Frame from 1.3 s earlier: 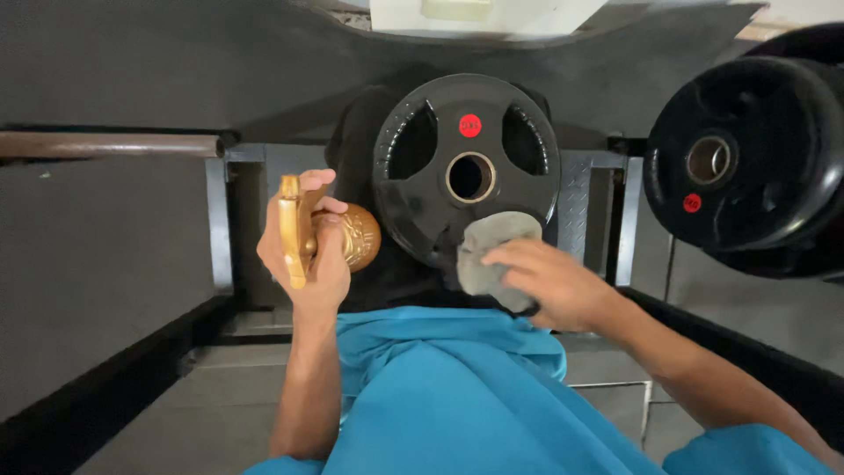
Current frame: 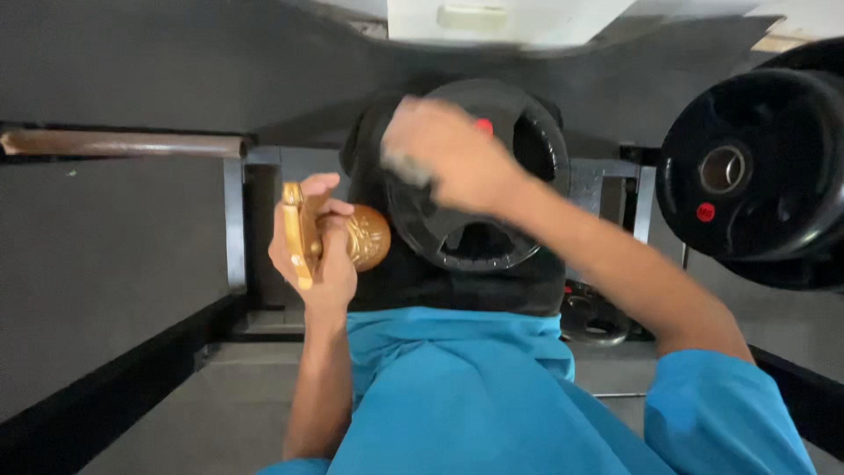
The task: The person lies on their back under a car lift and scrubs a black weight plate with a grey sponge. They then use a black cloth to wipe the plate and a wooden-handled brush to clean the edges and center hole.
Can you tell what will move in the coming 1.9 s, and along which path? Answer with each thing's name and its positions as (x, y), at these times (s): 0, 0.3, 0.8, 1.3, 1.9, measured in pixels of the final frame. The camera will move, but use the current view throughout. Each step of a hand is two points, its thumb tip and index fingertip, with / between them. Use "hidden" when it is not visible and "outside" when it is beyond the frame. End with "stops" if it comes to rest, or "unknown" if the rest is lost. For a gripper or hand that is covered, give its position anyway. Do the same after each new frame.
black weight plate with red sticker: (477, 177) (477, 177) (480, 183) (445, 279) (472, 185)
grey cleaning cloth: (410, 156) (488, 227) (511, 248) (513, 235) (467, 84)
gold spray bottle: (340, 237) (340, 235) (328, 271) (237, 257) (280, 251)
left hand: (334, 225)/(328, 202) (339, 222)/(332, 201) (327, 258)/(322, 232) (230, 238)/(209, 216) (280, 247)/(279, 210)
right hand: (419, 193)/(398, 150) (477, 237)/(484, 200) (480, 290)/(471, 265) (512, 284)/(521, 265) (468, 121)/(472, 97)

